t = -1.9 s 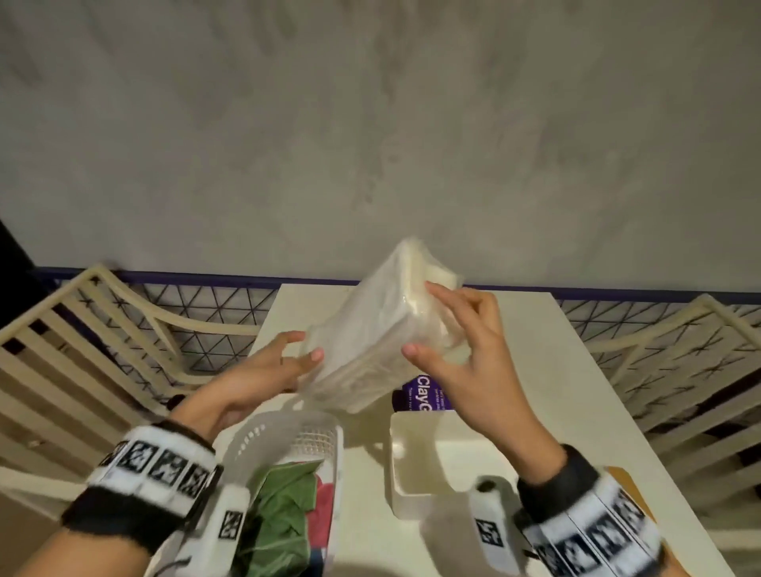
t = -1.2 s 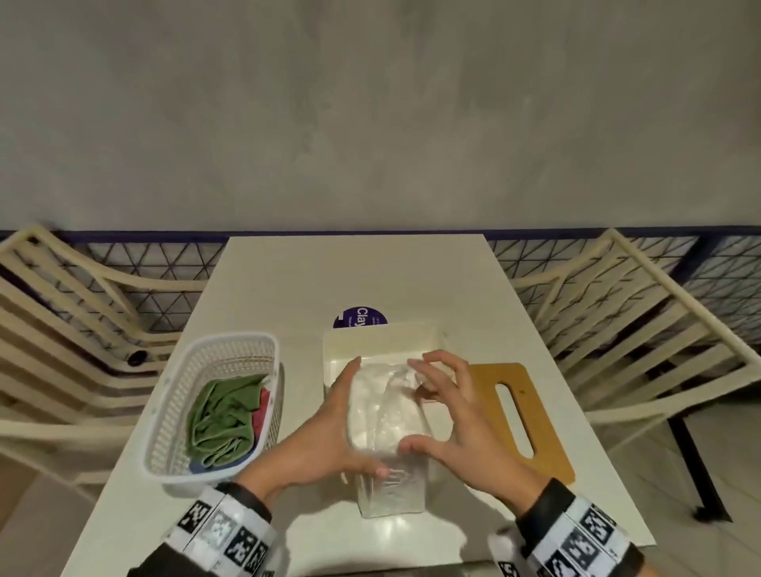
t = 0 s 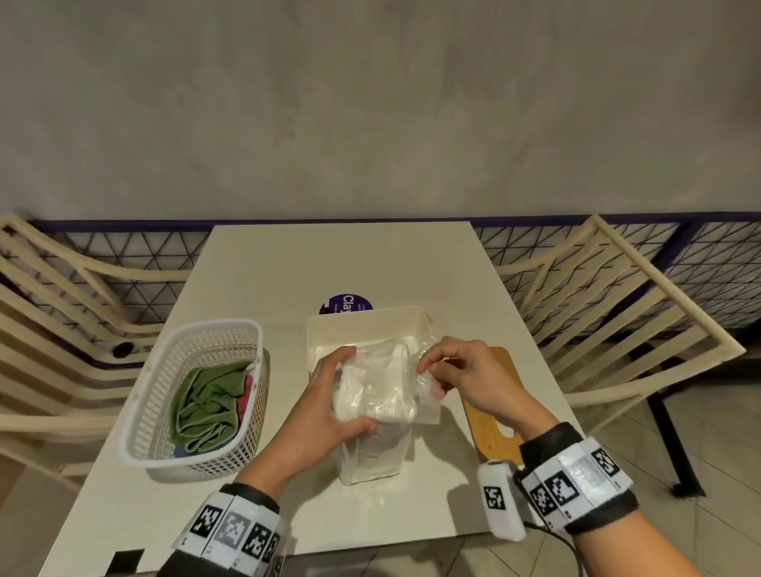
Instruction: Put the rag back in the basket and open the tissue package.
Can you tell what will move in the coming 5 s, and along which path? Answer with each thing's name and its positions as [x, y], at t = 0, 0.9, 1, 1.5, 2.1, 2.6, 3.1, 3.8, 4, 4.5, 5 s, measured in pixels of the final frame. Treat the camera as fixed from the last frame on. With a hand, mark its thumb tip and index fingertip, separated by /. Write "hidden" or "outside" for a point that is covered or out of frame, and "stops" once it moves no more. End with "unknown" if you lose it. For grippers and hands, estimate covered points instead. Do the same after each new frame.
clear plastic tissue wrapper: [378, 410] [375, 412] [372, 411] [375, 411] [368, 413] [374, 417] [372, 411] [369, 411] [373, 410] [376, 418] [396, 413]
stack of white tissues: [376, 404] [372, 405] [370, 404] [373, 404] [368, 405] [374, 408] [373, 397] [369, 401] [373, 394] [376, 400] [405, 398]
left hand: [378, 428]/[359, 348] [374, 421]/[363, 370] [370, 419]/[358, 364] [389, 402]/[369, 358] [334, 368]/[334, 372] [370, 391]/[387, 324] [340, 302]/[355, 306] [350, 342]/[375, 325] [360, 298]/[352, 293] [315, 376]/[316, 361] [374, 437]/[360, 352]
right hand: [434, 362]/[421, 372] [389, 399]/[386, 389] [398, 420]/[403, 424] [411, 431]/[407, 432] [414, 429]/[410, 429] [409, 422]/[409, 423] [412, 414]/[411, 416] [403, 445]/[402, 451] [421, 439]/[386, 422] [420, 385]/[415, 381] [455, 384]/[432, 366]

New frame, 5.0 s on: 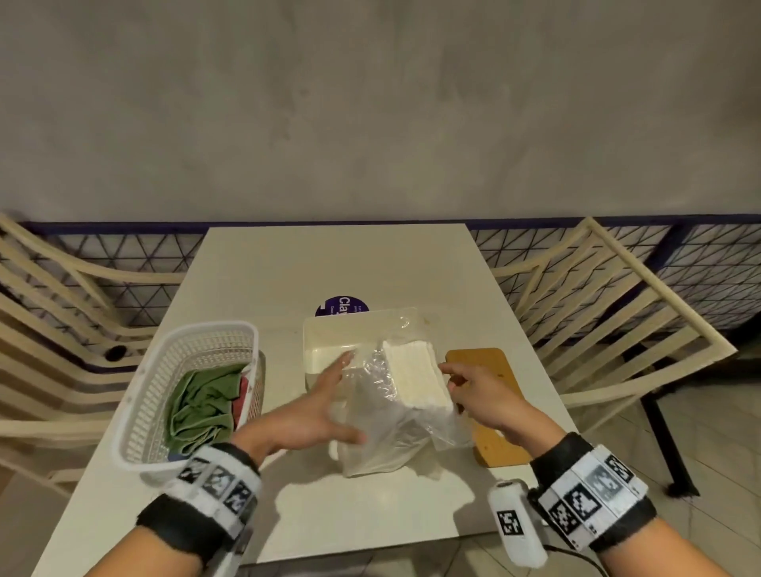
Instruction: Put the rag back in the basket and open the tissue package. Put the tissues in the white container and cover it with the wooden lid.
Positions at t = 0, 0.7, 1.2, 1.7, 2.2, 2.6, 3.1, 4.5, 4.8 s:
clear plastic tissue wrapper: [392, 414] [383, 442] [381, 445] [381, 445] [371, 447] [378, 448] [377, 449] [379, 455] [379, 455]
stack of white tissues: [402, 399] [398, 438] [402, 434] [409, 423] [397, 425] [403, 431] [412, 431] [524, 314] [403, 205]
left hand: [371, 438]/[356, 354] [405, 499]/[415, 403] [418, 489]/[418, 398] [389, 494]/[389, 384] [379, 479]/[356, 391] [368, 485]/[373, 389] [371, 484]/[359, 392] [376, 390]/[364, 353] [346, 317]/[376, 329]
right hand: [451, 384]/[429, 367] [437, 428]/[431, 440] [435, 429]/[429, 431] [418, 424]/[418, 429] [415, 424]/[421, 429] [424, 407]/[427, 429] [431, 425]/[439, 432] [554, 270]/[542, 268] [489, 175]/[465, 175]

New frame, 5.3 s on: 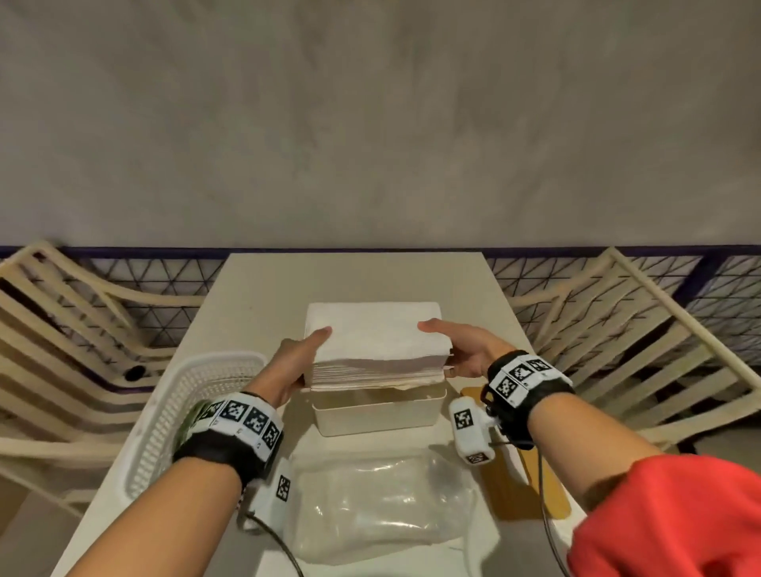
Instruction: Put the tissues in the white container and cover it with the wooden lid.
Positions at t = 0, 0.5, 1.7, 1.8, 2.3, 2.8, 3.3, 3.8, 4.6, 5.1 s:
stack of white tissues: [377, 344] [378, 358] [375, 369] [375, 370] [380, 373] stops
slotted wooden lid: [518, 466] [518, 466] [518, 466] [518, 466] [508, 445] [505, 449] [541, 404] [388, 319] [376, 371] [377, 372]
left hand: [334, 321]/[326, 346] [338, 351]/[325, 371] [327, 380]/[337, 369] [329, 384]/[335, 373] [333, 396]/[336, 382] [372, 375]/[375, 352] [457, 377]/[442, 325] [327, 312]/[310, 308] [326, 373]/[312, 366] [328, 399]/[325, 350]
right hand: [415, 330]/[418, 338] [415, 347]/[431, 355] [427, 380]/[413, 368] [429, 383]/[415, 369] [489, 458]/[545, 427] [515, 461]/[548, 429] [554, 403]/[545, 372] [455, 320]/[460, 320] [436, 378]/[434, 361] [430, 388]/[424, 354]

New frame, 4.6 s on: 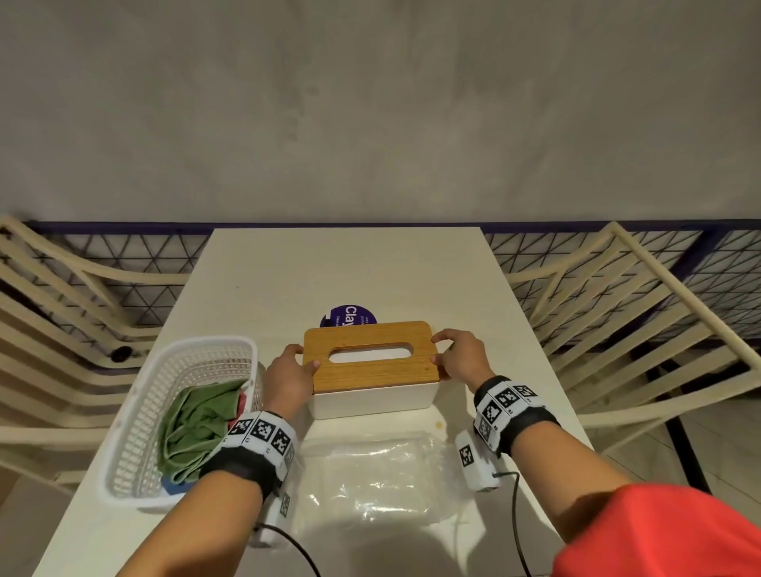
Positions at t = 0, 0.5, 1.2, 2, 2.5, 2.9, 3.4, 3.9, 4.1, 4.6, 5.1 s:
stack of white tissues: [371, 355] [371, 355] [371, 355] [349, 356] [338, 356] [355, 351] [358, 349] [349, 341] [348, 342] [352, 338] [356, 344]
left hand: [318, 357]/[304, 350] [321, 384]/[317, 333] [323, 388]/[323, 336] [323, 388]/[320, 335] [324, 388]/[319, 335] [322, 388]/[319, 335] [324, 388]/[321, 336] [333, 339]/[336, 339] [325, 338]/[332, 342] [333, 332]/[329, 338] [340, 352]/[325, 342]
right hand: [434, 361]/[432, 344] [428, 372]/[421, 336] [449, 334]/[444, 341] [335, 353]/[342, 350] [348, 349]/[349, 354] [358, 337]/[361, 339] [387, 325]/[376, 309] [346, 355]/[374, 332] [369, 340]/[373, 335] [349, 351]/[380, 330] [381, 354]/[395, 313]

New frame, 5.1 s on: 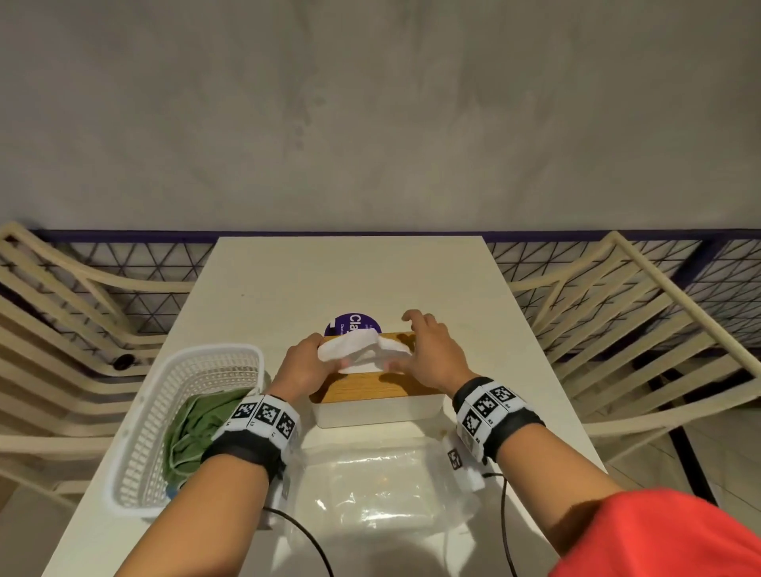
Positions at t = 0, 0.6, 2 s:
stack of white tissues: [363, 352] [374, 351] [380, 343]
left hand: [347, 361]/[332, 350] [341, 355]/[343, 343] [328, 325]/[338, 334]
right hand: [388, 362]/[402, 321] [411, 369]/[412, 345] [427, 333]/[417, 334]

